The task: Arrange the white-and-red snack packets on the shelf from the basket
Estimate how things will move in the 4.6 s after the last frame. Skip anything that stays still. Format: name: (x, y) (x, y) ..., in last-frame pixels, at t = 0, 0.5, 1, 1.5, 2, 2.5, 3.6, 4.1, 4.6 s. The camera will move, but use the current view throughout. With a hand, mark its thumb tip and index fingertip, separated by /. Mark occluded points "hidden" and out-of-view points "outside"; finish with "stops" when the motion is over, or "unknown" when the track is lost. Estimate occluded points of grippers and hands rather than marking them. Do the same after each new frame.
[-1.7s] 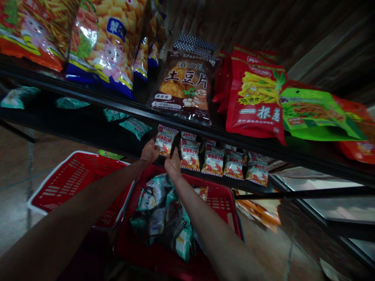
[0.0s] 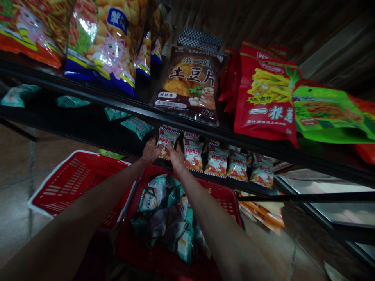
left hand: (161, 145)/(157, 137) (161, 147)/(160, 139) (161, 147)/(160, 139) (161, 147)/(159, 140) (161, 151)/(158, 139) (189, 167)/(188, 154) (183, 166)/(188, 154) (183, 168)/(188, 155) (185, 172)/(191, 160)

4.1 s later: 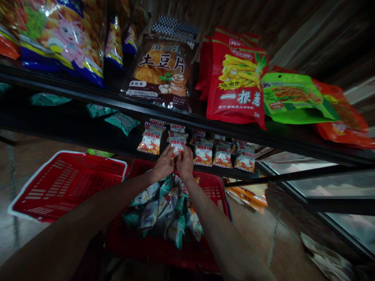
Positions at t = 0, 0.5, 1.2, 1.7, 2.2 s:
left hand: (171, 160)/(175, 147) (172, 164)/(178, 152) (152, 227)/(159, 215) unknown
right hand: (181, 154)/(183, 144) (182, 163)/(182, 151) (164, 215)/(159, 208) outside/(158, 259) (169, 251)/(162, 233)

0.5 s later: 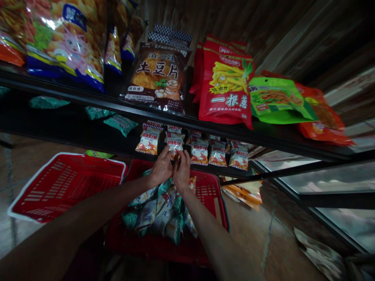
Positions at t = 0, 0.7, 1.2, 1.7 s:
left hand: (169, 163)/(175, 152) (151, 225)/(157, 214) unknown
right hand: (178, 162)/(179, 151) (162, 213)/(157, 207) (164, 275)/(156, 255) (167, 246)/(160, 230)

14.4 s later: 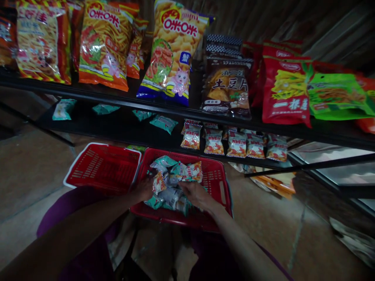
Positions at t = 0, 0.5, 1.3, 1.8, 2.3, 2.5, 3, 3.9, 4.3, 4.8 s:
white-and-red snack packet: (159, 183) (153, 189) (160, 179) (179, 180) (173, 181) (170, 173) (168, 164) (179, 176) (182, 182) (186, 184)
left hand: (151, 192)/(156, 178) (146, 197)/(151, 191) (150, 187)/(152, 187) (167, 194)/(169, 189) (170, 164)/(168, 167) (164, 159)/(163, 162) (159, 152)/(158, 155) (174, 178)/(172, 177) (175, 186)/(173, 189) (177, 193)/(175, 198)
right hand: (184, 190)/(176, 189) (183, 198)/(173, 196) (179, 185)/(176, 186) (189, 171)/(190, 174) (183, 167)/(181, 171) (181, 167)/(176, 169) (174, 177)/(177, 165) (192, 164)/(193, 164) (194, 162)/(194, 165) (194, 162)/(196, 167)

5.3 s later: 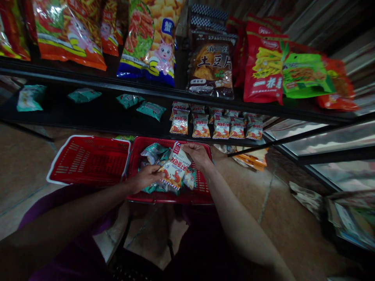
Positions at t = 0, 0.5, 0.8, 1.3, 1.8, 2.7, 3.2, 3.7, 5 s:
white-and-red snack packet: (175, 166) (170, 157) (157, 143) (157, 147) (158, 150) (156, 152) (159, 152) (158, 156) (156, 157)
left hand: (168, 177)/(168, 177) (163, 162)/(161, 165) (153, 154)/(153, 154) (151, 147)/(153, 151) (148, 148)/(149, 149) (139, 141)/(138, 141) unknown
right hand: (180, 147)/(181, 149) (183, 140)/(182, 144) (169, 157)/(172, 157) (156, 160)/(160, 160) (158, 160)/(163, 164) (160, 167)/(164, 171) (171, 153)/(171, 153) stops

